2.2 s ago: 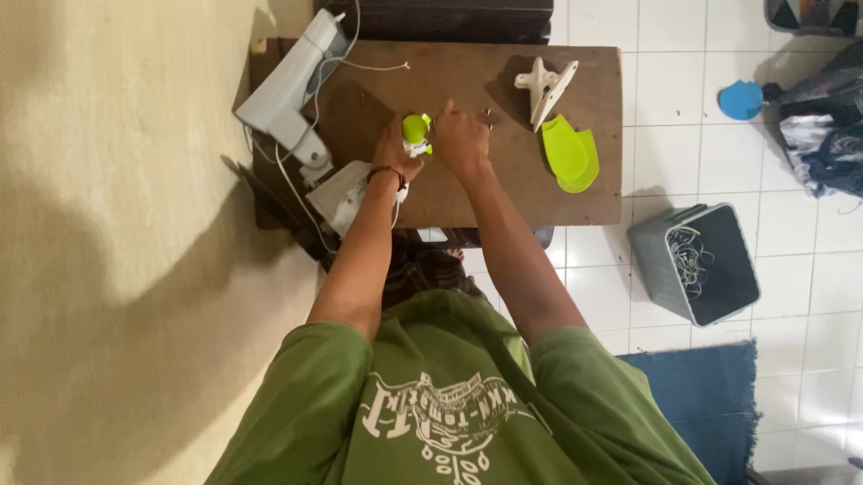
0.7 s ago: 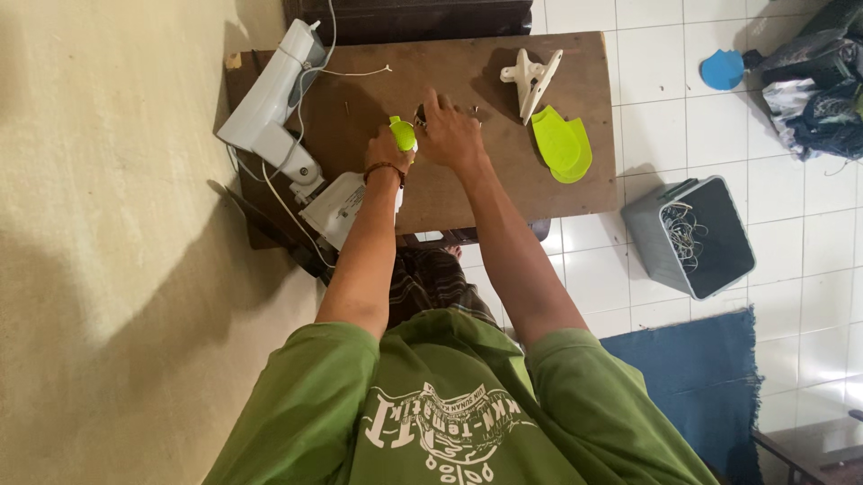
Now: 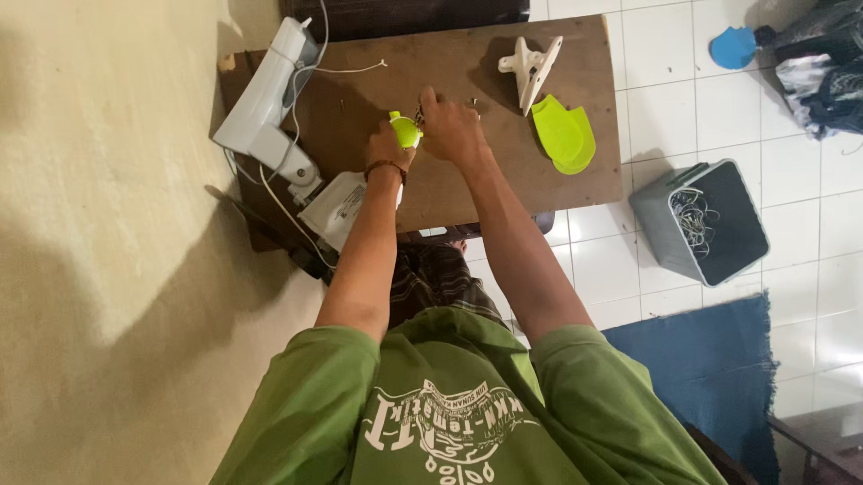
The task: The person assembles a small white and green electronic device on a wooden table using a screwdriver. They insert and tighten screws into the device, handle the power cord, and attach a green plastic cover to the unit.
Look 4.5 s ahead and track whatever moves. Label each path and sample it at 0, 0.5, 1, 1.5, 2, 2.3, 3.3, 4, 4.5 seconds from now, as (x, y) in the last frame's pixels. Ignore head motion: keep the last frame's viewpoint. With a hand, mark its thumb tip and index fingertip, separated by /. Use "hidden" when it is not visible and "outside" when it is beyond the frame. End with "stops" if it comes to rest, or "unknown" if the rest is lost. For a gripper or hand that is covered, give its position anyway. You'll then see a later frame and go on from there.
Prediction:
right hand: (423, 119)/(432, 98) (417, 120)/(445, 98) (407, 112)/(440, 114) (408, 113)/(442, 127) (428, 125)/(425, 99) (423, 124)/(410, 94) (425, 114)/(432, 86) (415, 119)/(425, 77) (424, 121)/(417, 87)

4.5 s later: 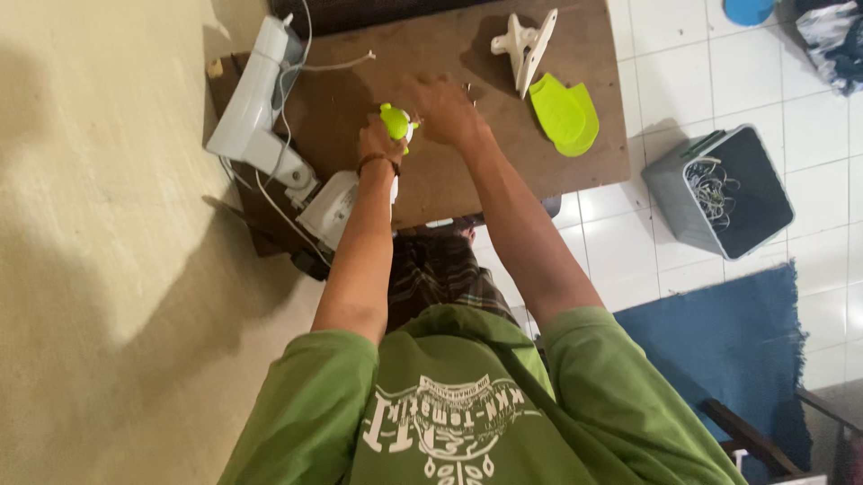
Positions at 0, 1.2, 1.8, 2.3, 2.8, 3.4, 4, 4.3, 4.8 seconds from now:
small white and green fan motor unit: (398, 125) (398, 129) (415, 137) (436, 138) (434, 136) (434, 133) (436, 133) (436, 132) (451, 128)
red and black screwdriver: hidden (481, 157) (485, 159) (499, 144) (477, 141) (460, 133) (460, 130) (465, 123) (478, 127)
left hand: (404, 138)/(381, 124) (394, 147)/(382, 131) (409, 152)/(399, 132) (433, 154)/(420, 128) (430, 150)/(416, 124) (432, 151)/(417, 122) (432, 150)/(419, 120) (434, 144)/(421, 115) (464, 144)/(450, 95)
right hand: (415, 113)/(406, 79) (491, 164)/(484, 164) (493, 171)/(499, 164) (500, 143)/(523, 133) (470, 143)/(488, 123) (451, 142)/(460, 108) (462, 139)/(460, 112) (466, 132)/(470, 107) (477, 134)/(475, 114)

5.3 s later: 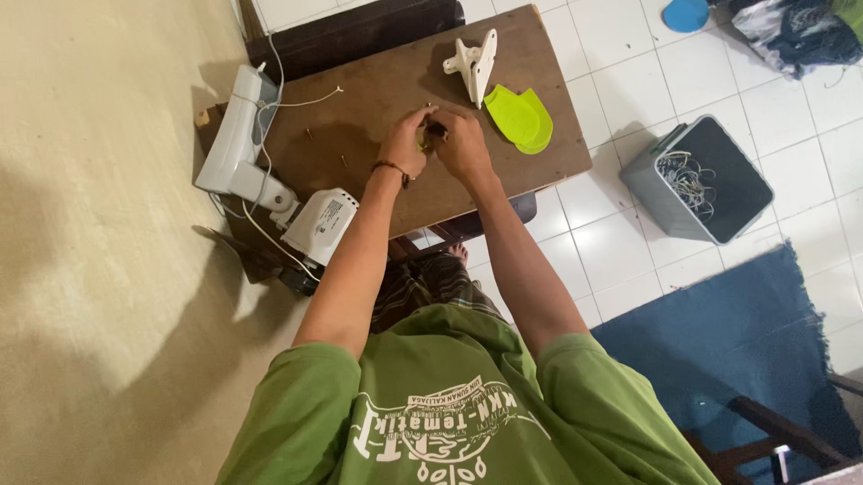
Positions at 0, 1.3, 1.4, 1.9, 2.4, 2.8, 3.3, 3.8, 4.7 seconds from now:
small white and green fan motor unit: (425, 145) (427, 142) (427, 138) (423, 163) (422, 169) (424, 165) (427, 157) (422, 152) (420, 151)
red and black screwdriver: (436, 131) (434, 134) (434, 128) (440, 127) (442, 129) (447, 125) (449, 136) (436, 146) (471, 157)
left hand: (428, 145)/(434, 109) (428, 145)/(433, 102) (426, 139)/(433, 99) (428, 142)/(431, 96) (432, 139)/(441, 94) (437, 143)/(441, 112) (429, 162)/(428, 129) (422, 164)/(420, 131) (417, 164)/(415, 129)
right hand: (432, 134)/(427, 117) (436, 136)/(429, 120) (435, 134)/(428, 117) (441, 133)/(434, 107) (436, 135)/(431, 115) (438, 136)/(439, 118) (442, 145)/(442, 116) (439, 144)/(448, 124) (473, 183)/(477, 155)

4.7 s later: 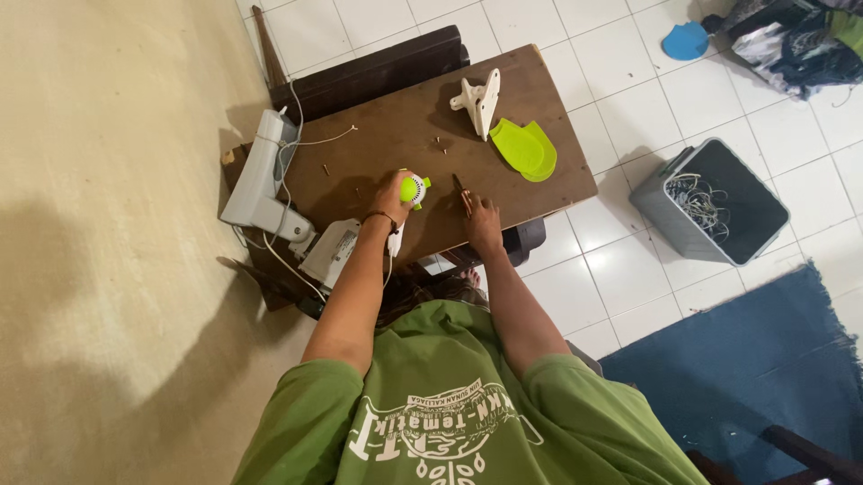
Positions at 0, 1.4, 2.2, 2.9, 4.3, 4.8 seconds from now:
small white and green fan motor unit: (411, 193) (430, 210) (416, 244) (408, 250) stops
red and black screwdriver: (464, 197) (471, 209) (467, 213) (427, 239) (417, 240) (437, 234)
large white fan body with black blades: (289, 224) (289, 224) (289, 224) (281, 262) (283, 247) (277, 241)
white power cord: (291, 271) (291, 271) (291, 271) (315, 325) (370, 290) (350, 190)
left hand: (412, 204)/(409, 172) (413, 223)/(427, 198) (399, 265)/(390, 229) (333, 309)/(321, 302) (453, 319)/(442, 325) (358, 276)/(337, 250)
right hand: (467, 221)/(470, 195) (475, 219)/(479, 205) (463, 220)/(469, 202) (422, 248)/(407, 225) (411, 248)/(401, 227) (426, 243)/(425, 219)

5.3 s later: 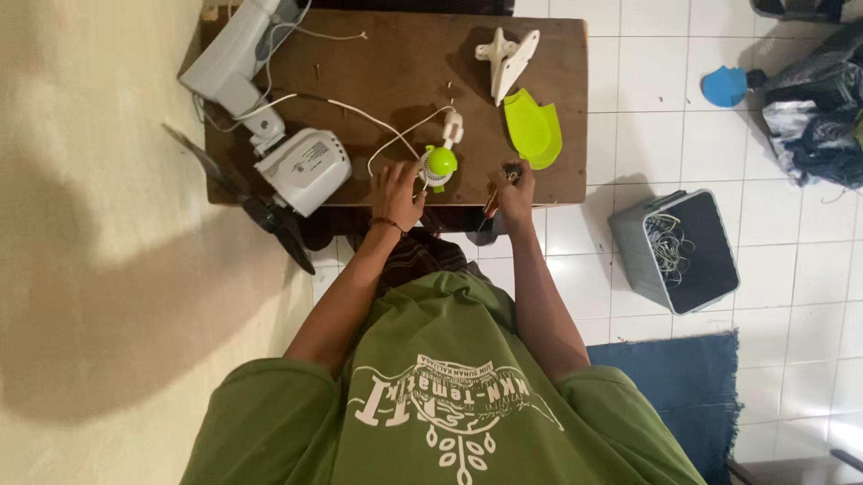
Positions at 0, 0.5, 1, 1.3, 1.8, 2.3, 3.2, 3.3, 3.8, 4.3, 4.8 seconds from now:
small white and green fan motor unit: (438, 163) (438, 151) (438, 146) (439, 146) (442, 150) (445, 150) (448, 151) (447, 152) (447, 152) (449, 153) (456, 162)
red and black screwdriver: (502, 187) (482, 162) (468, 151) (464, 144) (463, 144) (460, 150) (462, 158) (468, 155) (477, 152) (476, 154) (474, 161)
left hand: (422, 193)/(418, 161) (431, 168)/(439, 132) (425, 161)/(440, 131) (424, 164)/(441, 132) (426, 160)/(445, 131) (428, 154)/(444, 128) (433, 157)/(448, 133) (431, 161)/(446, 132) (432, 159)/(450, 127) (435, 170)/(450, 137) (453, 171)/(479, 143)
right hand: (496, 169)/(502, 166) (479, 160)/(493, 151) (462, 150)/(478, 139) (456, 145)/(470, 132) (457, 140)/(470, 116) (463, 147)/(468, 118) (461, 154)/(477, 118) (466, 161)/(481, 120) (467, 153)/(487, 130) (469, 154)/(485, 142) (468, 165)/(482, 144)

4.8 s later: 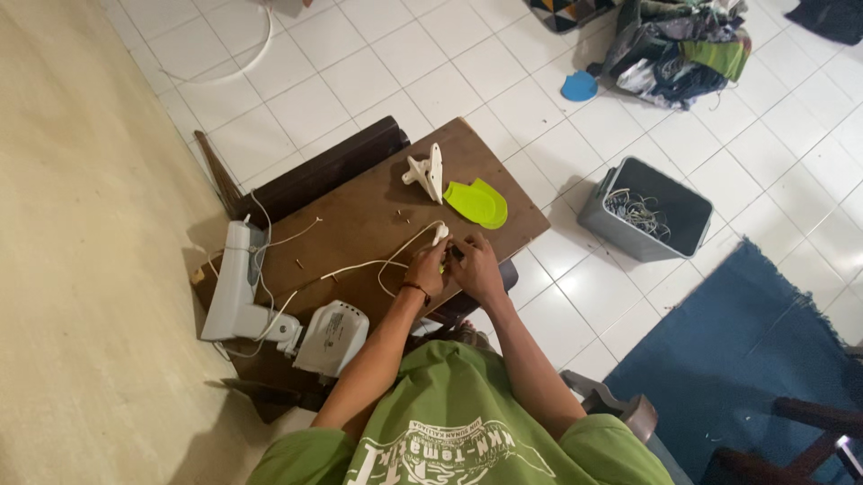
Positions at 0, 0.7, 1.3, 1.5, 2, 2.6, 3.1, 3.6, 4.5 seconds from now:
small white and green fan motor unit: (442, 261) (440, 264) (440, 264) (440, 263) (431, 261) (425, 246) (423, 252) (423, 257) (419, 260)
red and black screwdriver: (454, 253) (453, 257) (455, 256) (454, 255) (452, 254) (449, 250) (446, 247) (443, 247) (434, 249)
left hand: (444, 267)/(450, 235) (447, 267)/(446, 248) (448, 268)/(449, 247) (444, 265)/(447, 246) (443, 261)/(441, 246) (440, 260)/(440, 242) (441, 259)/(438, 246) (439, 256)/(437, 249) (426, 263)/(427, 244)

